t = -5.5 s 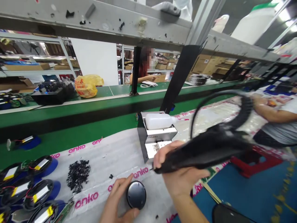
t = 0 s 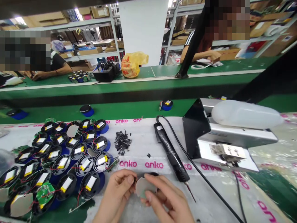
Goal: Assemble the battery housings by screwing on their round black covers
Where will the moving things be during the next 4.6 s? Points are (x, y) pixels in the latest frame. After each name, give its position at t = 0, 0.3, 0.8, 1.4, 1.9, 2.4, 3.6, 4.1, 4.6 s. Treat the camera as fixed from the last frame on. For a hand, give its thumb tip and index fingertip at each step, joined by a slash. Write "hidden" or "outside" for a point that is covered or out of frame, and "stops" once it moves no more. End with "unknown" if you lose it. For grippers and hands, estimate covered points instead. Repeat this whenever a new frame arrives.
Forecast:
blue and black battery housing: (149, 186) (148, 186) (149, 187) (150, 190) (154, 185) (156, 187) stops
white plastic squeeze bottle: (245, 115) (245, 115) (245, 115) (245, 115) (245, 115) (245, 115) (245, 115) (245, 115) (270, 196)
left hand: (134, 175)/(136, 175) (134, 172)/(137, 180) (134, 169)/(132, 188) (146, 183)/(145, 180) (157, 210)/(151, 166) (156, 194)/(158, 170) (155, 193)/(155, 178) unknown
right hand: (149, 191)/(142, 178) (148, 191)/(142, 176) (148, 194)/(142, 178) (151, 192)/(145, 174) (164, 191)/(160, 175) (165, 199)/(164, 185) (162, 205)/(159, 188) (243, 122)/(250, 95) outside/(232, 148)

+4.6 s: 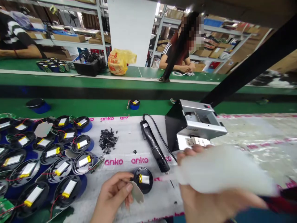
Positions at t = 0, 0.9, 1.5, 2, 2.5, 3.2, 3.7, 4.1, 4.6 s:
white plastic squeeze bottle: (223, 170) (189, 156) (201, 113) (206, 111) stops
right hand: (247, 191)/(202, 138) (207, 156)/(189, 141) (213, 112)/(212, 94) unknown

